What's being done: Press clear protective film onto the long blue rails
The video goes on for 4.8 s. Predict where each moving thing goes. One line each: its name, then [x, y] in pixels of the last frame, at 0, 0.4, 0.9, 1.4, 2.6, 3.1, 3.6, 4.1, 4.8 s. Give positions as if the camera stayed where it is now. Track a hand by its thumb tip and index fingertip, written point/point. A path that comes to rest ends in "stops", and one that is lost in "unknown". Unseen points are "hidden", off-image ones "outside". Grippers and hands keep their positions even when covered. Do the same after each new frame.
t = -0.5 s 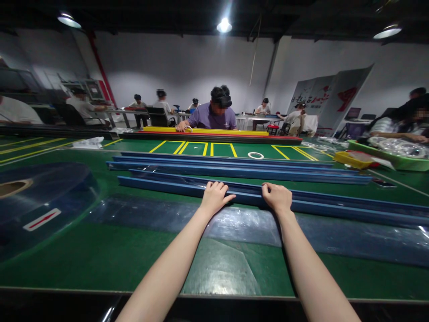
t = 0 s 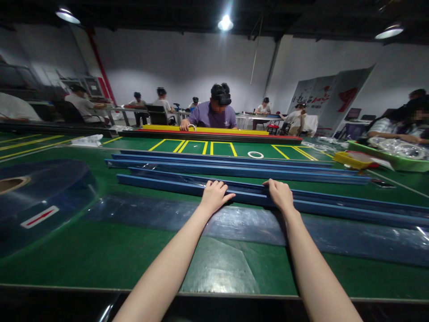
right hand: [270, 181]/[263, 185] [252, 184]/[251, 187] [257, 183]/[254, 187] stops

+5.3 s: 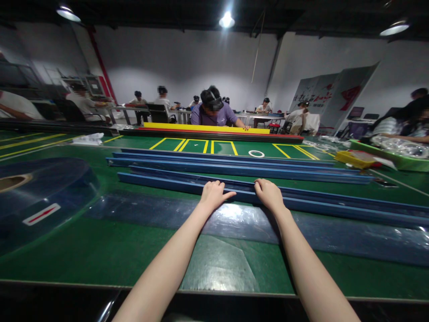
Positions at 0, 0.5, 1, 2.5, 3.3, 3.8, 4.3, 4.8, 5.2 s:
long blue channel rail: [251, 192] [251, 192] [251, 193] [256, 193] [275, 196] [281, 196] stops
left hand: [236, 193]/[222, 190] [236, 193]/[223, 188] [236, 193]/[224, 187] [235, 193]/[224, 191] [230, 189]/[223, 191] [231, 188]/[223, 191] [229, 191]/[220, 191] [224, 196]/[216, 191] [224, 196]/[215, 190]
right hand: [257, 183]/[254, 186] [257, 183]/[254, 186] [257, 183]/[254, 186] [244, 182]/[244, 187] [259, 183]/[259, 189] [249, 184]/[248, 186] [250, 184]/[248, 185] [249, 184]/[248, 186] [250, 181]/[247, 180]

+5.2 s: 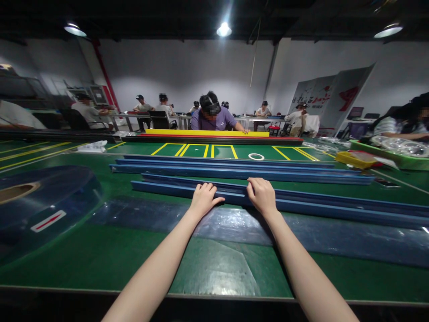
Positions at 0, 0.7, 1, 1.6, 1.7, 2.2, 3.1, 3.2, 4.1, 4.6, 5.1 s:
right hand: [249, 184]/[246, 183] [245, 188]/[244, 188] [245, 188]/[244, 187] [245, 188]/[244, 188] [245, 188]/[244, 188] [248, 187]/[246, 187] [257, 188]/[254, 188] [257, 188]/[254, 188] [257, 187]/[255, 191] [239, 188]/[239, 188] [241, 187]/[242, 191]

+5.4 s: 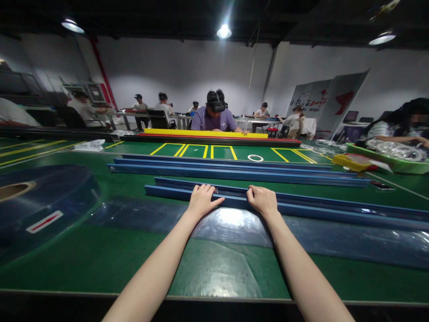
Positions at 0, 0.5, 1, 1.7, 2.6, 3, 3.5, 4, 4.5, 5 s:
long blue channel rail: [288, 204] [285, 204] [285, 203] [284, 204] [281, 205] [281, 207] [283, 208] [283, 207] [287, 209] [281, 210]
left hand: [223, 199]/[215, 194] [216, 202]/[212, 197] [216, 201]/[211, 197] [218, 201]/[211, 198] [218, 203]/[211, 201] [218, 205]/[210, 202] [218, 206]/[210, 202] [217, 207]/[210, 201] [209, 207]/[202, 201] [205, 207]/[197, 203]
right hand: [251, 190]/[250, 193] [252, 190]/[251, 193] [241, 191]/[242, 193] [239, 192]/[240, 192] [235, 192]/[242, 194] [235, 194]/[241, 194] [233, 195]/[238, 197] [232, 194]/[236, 198] [238, 193]/[243, 200] [238, 195]/[244, 202]

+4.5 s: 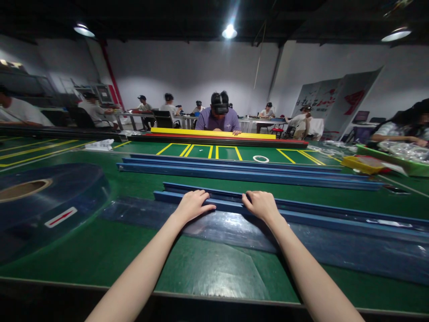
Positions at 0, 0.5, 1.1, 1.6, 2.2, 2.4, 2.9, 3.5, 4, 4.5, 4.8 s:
long blue channel rail: [295, 211] [289, 212] [283, 212] [278, 211] [275, 210] [275, 211] stops
left hand: [215, 207]/[208, 201] [211, 207]/[203, 203] [210, 207]/[203, 204] [207, 207]/[199, 203] [205, 207]/[198, 203] [205, 207]/[198, 203] [200, 207]/[193, 201] [201, 206]/[193, 201] [200, 206]/[193, 200] [201, 206]/[195, 194] [200, 206]/[196, 195]
right hand: [244, 194]/[249, 201] [244, 195]/[250, 203] [243, 196]/[248, 203] [236, 198]/[242, 202] [234, 198]/[239, 200] stops

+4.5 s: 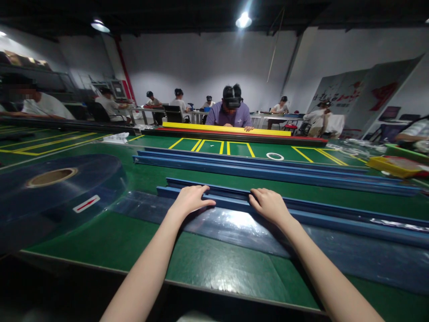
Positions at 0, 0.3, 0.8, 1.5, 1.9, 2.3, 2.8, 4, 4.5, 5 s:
long blue channel rail: [298, 211] [298, 211] [298, 212] [298, 212] [298, 212] [298, 212] [283, 210] [263, 207] stops
left hand: [215, 202]/[209, 189] [215, 202]/[209, 190] [215, 202]/[209, 192] [215, 202]/[209, 193] [215, 201]/[208, 193] [215, 203]/[207, 193] [214, 203]/[208, 194] [201, 197]/[194, 191] [186, 185]/[186, 191] [180, 185]/[183, 191]
right hand: [250, 196]/[252, 196] [250, 196]/[251, 196] [250, 196]/[251, 196] [250, 196]/[251, 196] [250, 196]/[251, 196] [250, 196]/[252, 197] [233, 189]/[237, 188] [217, 184]/[220, 189] stops

